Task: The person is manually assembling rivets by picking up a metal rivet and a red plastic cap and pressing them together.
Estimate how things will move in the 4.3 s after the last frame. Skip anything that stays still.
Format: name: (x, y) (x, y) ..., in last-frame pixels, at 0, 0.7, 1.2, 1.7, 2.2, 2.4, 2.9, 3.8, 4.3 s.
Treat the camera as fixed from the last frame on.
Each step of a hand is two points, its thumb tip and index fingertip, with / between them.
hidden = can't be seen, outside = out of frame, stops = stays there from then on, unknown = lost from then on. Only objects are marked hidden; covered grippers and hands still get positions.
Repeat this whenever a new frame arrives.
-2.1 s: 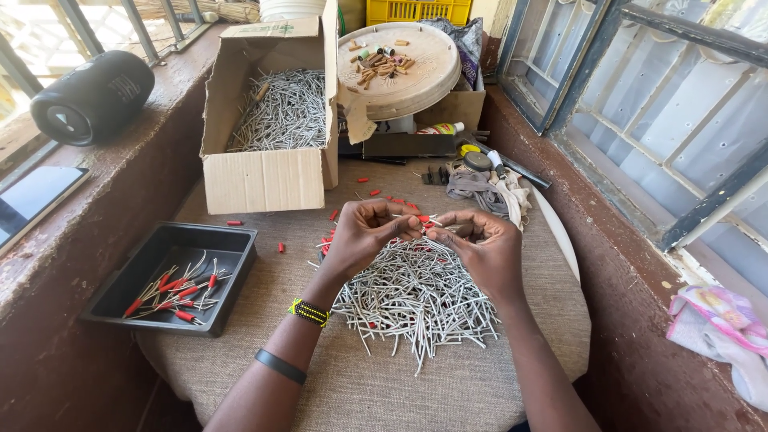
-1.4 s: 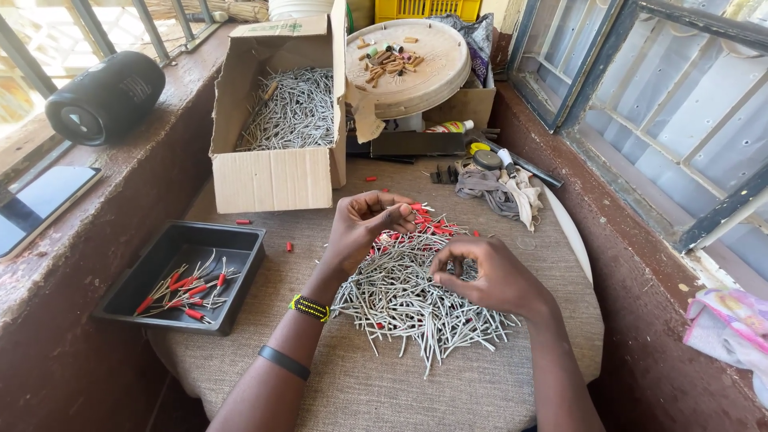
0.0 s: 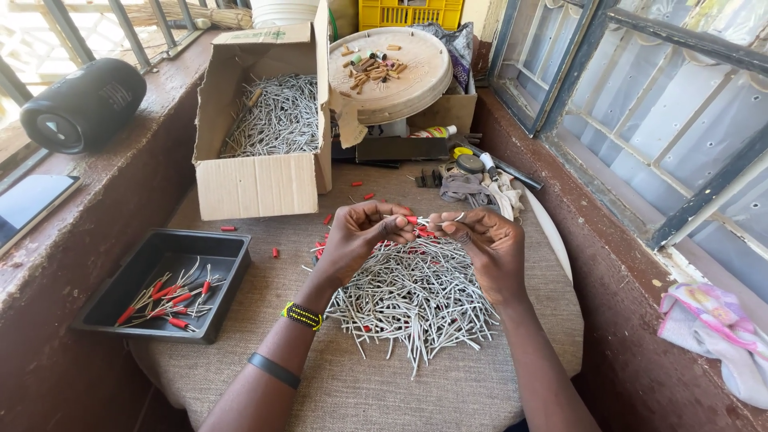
red plastic cap: (412, 221) (413, 219) (400, 208) (158, 234) hidden hidden hidden hidden hidden
thin metal rivet: (446, 221) (449, 217) (431, 203) (179, 223) hidden hidden hidden hidden hidden
left hand: (405, 220)/(409, 212) (408, 222)/(410, 213) (396, 215)/(395, 202) (153, 229)/(150, 236) (161, 256)/(171, 255) (302, 216)/(318, 214) (335, 224)/(346, 222) (343, 226)/(350, 226) (398, 229)/(406, 222)
right hand: (445, 223)/(444, 218) (444, 219)/(441, 214) (440, 227)/(445, 191) (438, 225)/(430, 221) (433, 227)/(426, 226) (407, 261)/(409, 242) (408, 281)/(396, 272) (420, 267)/(418, 242) (407, 279)/(405, 264)

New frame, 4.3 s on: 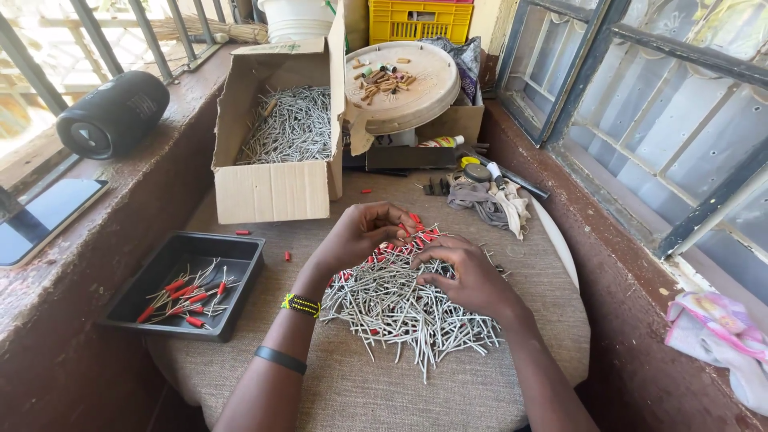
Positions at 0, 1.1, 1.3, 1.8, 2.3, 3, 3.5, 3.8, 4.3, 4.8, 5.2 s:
red plastic cap: (402, 233) (401, 216) (401, 212) (418, 228) (404, 215) (403, 214) (413, 218) stops
left hand: (408, 233)/(416, 226) (403, 212)/(404, 212) (400, 207)/(401, 210) (425, 229)/(424, 223) (402, 215)/(402, 210) (403, 215)/(403, 212) (410, 218)/(410, 218) (413, 217)/(412, 219) (419, 224)/(417, 218) stops
right hand: (417, 281)/(415, 266) (446, 231)/(449, 227) (445, 231)/(449, 227) (432, 238)/(435, 228) (423, 276)/(420, 270) (423, 268)/(424, 263) (449, 235)/(450, 228) (449, 231)/(453, 226) (461, 238)/(463, 233) (444, 239)/(447, 234) (440, 239)/(441, 233)

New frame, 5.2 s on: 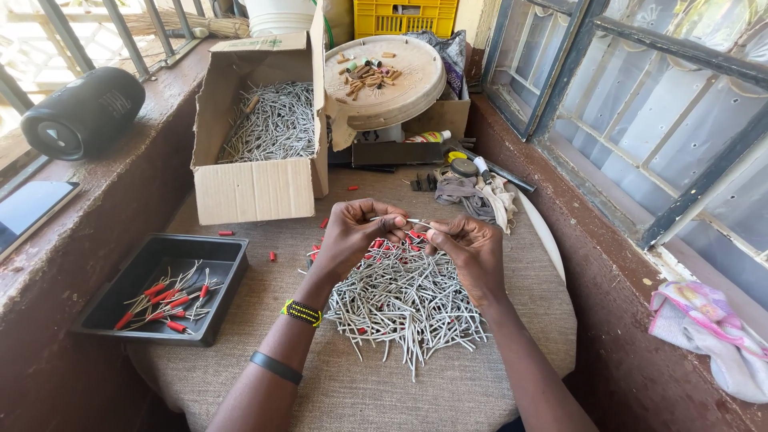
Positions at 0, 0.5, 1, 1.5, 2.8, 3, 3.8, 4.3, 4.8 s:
red plastic cap: (402, 220) (380, 208) (386, 211) (387, 211) (402, 218) (408, 222) (411, 215) (414, 218) (415, 220)
thin metal rivet: (419, 222) (388, 204) (392, 207) (396, 211) hidden hidden hidden hidden hidden
left hand: (404, 220)/(404, 214) (378, 204)/(378, 200) (385, 209)/(384, 206) (386, 208)/(389, 205) (402, 216)/(404, 215) (408, 220)/(408, 216) (410, 215)/(411, 208) (412, 217)/(412, 213) (416, 222)/(415, 215)
right hand: (427, 235)/(427, 229) (393, 273)/(392, 262) (394, 280)/(393, 271) (433, 230)/(438, 223) (434, 226)/(436, 221) stops

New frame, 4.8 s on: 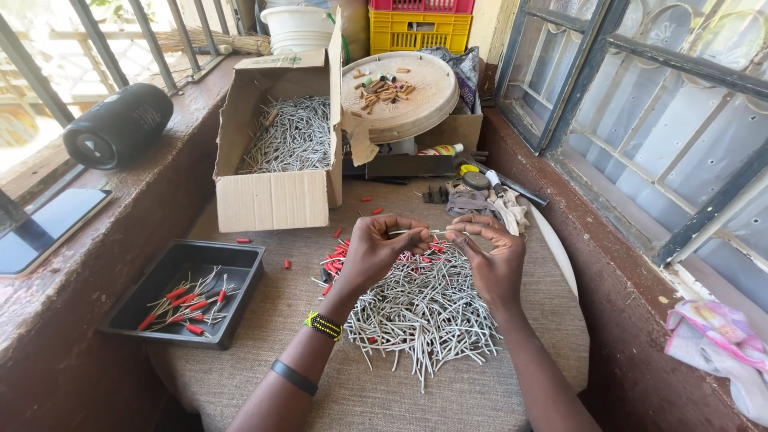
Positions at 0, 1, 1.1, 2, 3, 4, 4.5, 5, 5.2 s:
thin metal rivet: hidden hidden hidden (423, 242) (430, 238) (426, 235) (423, 226) stops
left hand: (428, 234)/(427, 226) (271, 229)/(285, 200) (332, 226)/(351, 222) (362, 227)/(372, 220) (417, 227)/(412, 221) (417, 232)/(413, 221) (410, 229)/(406, 218) stops
right hand: (446, 234)/(449, 232) (409, 281)/(406, 250) (396, 316)/(390, 263) (432, 249)/(434, 244) (438, 240)/(438, 233) (443, 246)/(437, 227) (423, 268)/(420, 256) (407, 278)/(407, 276) (408, 282)/(408, 278)

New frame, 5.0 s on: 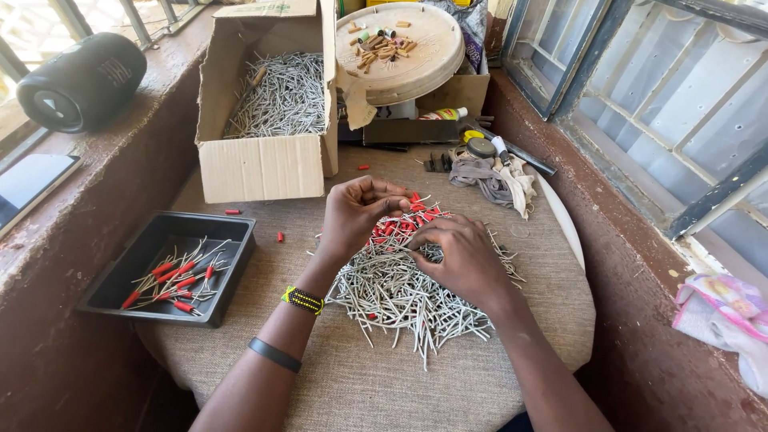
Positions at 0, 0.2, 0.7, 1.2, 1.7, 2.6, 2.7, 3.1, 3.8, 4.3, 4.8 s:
red plastic cap: (414, 199) (415, 199) (410, 197) (416, 205) (423, 215) (400, 194) (399, 194) (414, 206) (417, 205) (420, 211) (367, 188)
thin metal rivet: hidden hidden (429, 203) (432, 207) (431, 214) (417, 191) (417, 191) (428, 204) (436, 199) (435, 208) hidden
thin metal rivet: hidden hidden hidden hidden hidden hidden hidden (431, 209) (445, 213) (437, 213) (399, 181)
left hand: (410, 202)/(405, 190) (409, 201)/(404, 191) (407, 200)/(401, 190) (414, 207)/(408, 196) (418, 211)/(413, 201) (395, 193)/(391, 183) (394, 193)/(391, 184) (410, 202)/(406, 194) (422, 203)/(414, 191) (418, 211)/(413, 199) (369, 184)/(363, 175)
right hand: (411, 255)/(410, 252) (411, 258)/(412, 254) (447, 213)/(445, 205) (449, 213)/(443, 211) (440, 215)/(435, 213) (417, 264)/(417, 262) (414, 244)/(412, 246) (443, 213)/(441, 209) (429, 224)/(435, 208) (449, 211)/(482, 211) (460, 207)/(494, 197)

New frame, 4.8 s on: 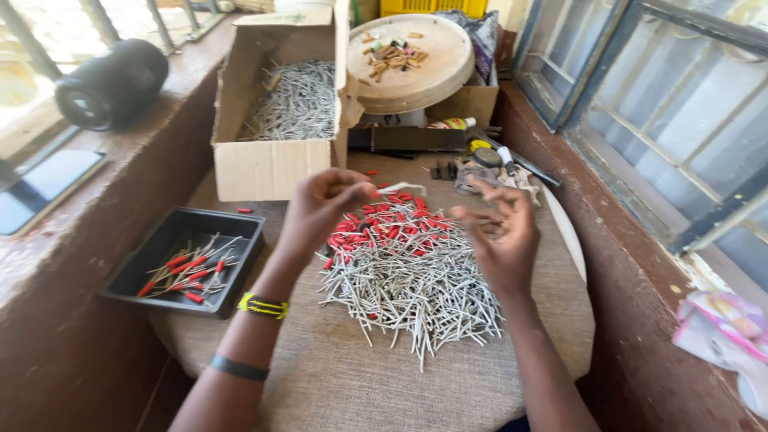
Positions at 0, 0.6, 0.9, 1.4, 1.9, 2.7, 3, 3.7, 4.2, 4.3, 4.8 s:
thin metal rivet: hidden hidden hidden hidden (436, 219) (455, 207) (436, 209) (436, 221) (432, 217) (424, 202) (425, 214)
left hand: (375, 188)/(370, 179) (159, 203)/(169, 218) (330, 204)/(353, 194) (401, 229)/(404, 224) (397, 198)/(400, 185) (421, 215)/(420, 212) (418, 208)/(420, 203) (419, 224)/(429, 217) (406, 215)/(414, 210) (394, 204)/(402, 198) (399, 214)/(407, 210)
right hand: (462, 213)/(495, 204) (444, 218)/(457, 218) (419, 265)/(420, 236) (417, 276)/(412, 256) (444, 230)/(437, 221) (470, 216)/(456, 205) (455, 215)/(450, 206) (440, 225)/(438, 220) (443, 227)/(435, 208) (445, 227)/(441, 219) (423, 269)/(419, 265)

